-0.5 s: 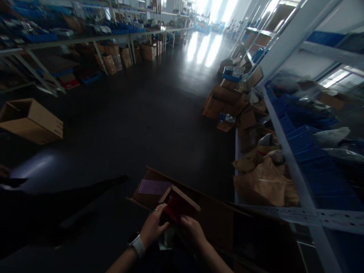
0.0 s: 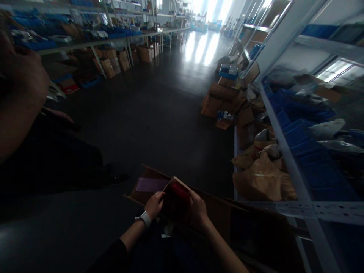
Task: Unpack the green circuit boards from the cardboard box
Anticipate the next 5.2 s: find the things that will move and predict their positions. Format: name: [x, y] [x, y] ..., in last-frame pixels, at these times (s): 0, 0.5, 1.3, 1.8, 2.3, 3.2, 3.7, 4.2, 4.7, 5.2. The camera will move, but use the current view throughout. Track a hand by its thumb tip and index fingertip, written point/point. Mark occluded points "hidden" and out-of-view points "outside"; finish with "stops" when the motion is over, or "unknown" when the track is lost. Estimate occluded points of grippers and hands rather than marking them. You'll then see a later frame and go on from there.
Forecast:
red bubble wrap sheet: [178, 198] [178, 197] [179, 207] [178, 202] [181, 193] [185, 177] [193, 173] [186, 164] [183, 175] [183, 175]
white label strip: hidden hidden [243, 232] [201, 213] [203, 211] stops
green circuit board: hidden hidden hidden hidden hidden hidden hidden hidden [167, 213] [140, 229]
left hand: [164, 198]/[167, 194] [160, 203]/[163, 197] [169, 207]/[170, 200] [171, 203]/[169, 201] [181, 188]/[180, 187] [178, 171]/[182, 168] [178, 168]/[185, 164] [171, 163]/[177, 154] [165, 209]/[162, 208] [139, 225]/[140, 219]
right hand: [191, 196]/[186, 194] [164, 204]/[167, 202] [254, 215]/[242, 224] [214, 208]/[209, 210] [184, 201]/[181, 190] [199, 174]/[194, 170] [174, 196]/[172, 194] [167, 190]/[169, 186] [171, 212]/[167, 213] unknown

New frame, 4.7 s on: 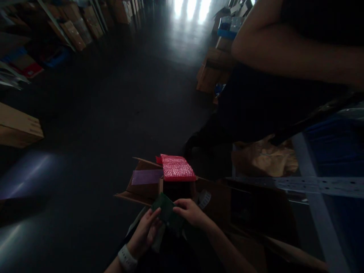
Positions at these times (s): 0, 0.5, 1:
green circuit board: [167, 212] [139, 230] [145, 229]
left hand: [164, 210]/[161, 206] [138, 226]/[138, 219] [145, 230]/[144, 217]

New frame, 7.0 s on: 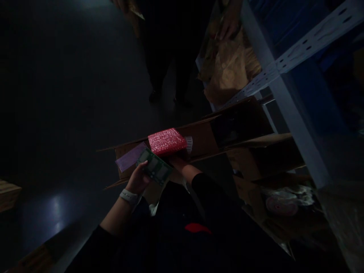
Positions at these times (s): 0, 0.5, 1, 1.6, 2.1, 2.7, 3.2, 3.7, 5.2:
green circuit board: hidden [139, 145] [129, 166] [111, 173] [61, 188] [68, 191] [52, 219] hidden [46, 211]
green circuit board: hidden hidden [172, 159] [126, 158] [49, 126] [46, 167] [20, 166] [22, 170] [47, 172]

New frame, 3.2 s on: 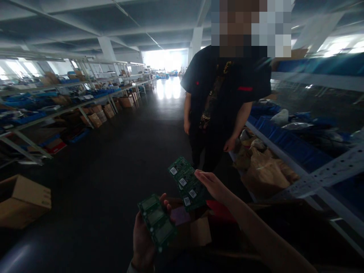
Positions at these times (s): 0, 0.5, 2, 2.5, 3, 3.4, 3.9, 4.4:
green circuit board: [158, 221] hidden [165, 211] [163, 213] [161, 219] [161, 223] stops
green circuit board: [187, 179] [186, 181] [179, 188] [178, 189] [176, 195] [177, 197] stops
right hand: [194, 172]/[196, 184] [193, 174]/[196, 184] [182, 175]/[184, 187] [180, 177]/[181, 188] [179, 181]/[182, 193] [180, 184]/[182, 195] stops

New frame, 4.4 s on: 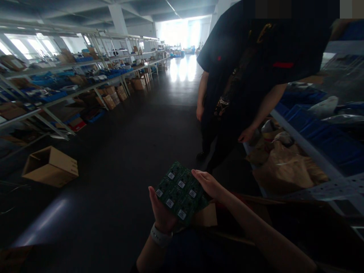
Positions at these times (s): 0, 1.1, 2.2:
green circuit board: [170, 204] [163, 212] [168, 214]
green circuit board: [184, 182] [210, 175] [213, 176]
left hand: [153, 185]/[174, 179] [143, 191]/[169, 186] [149, 191]/[176, 190]
right hand: [192, 169]/[194, 182] [225, 152]/[211, 169] [228, 153]/[214, 171]

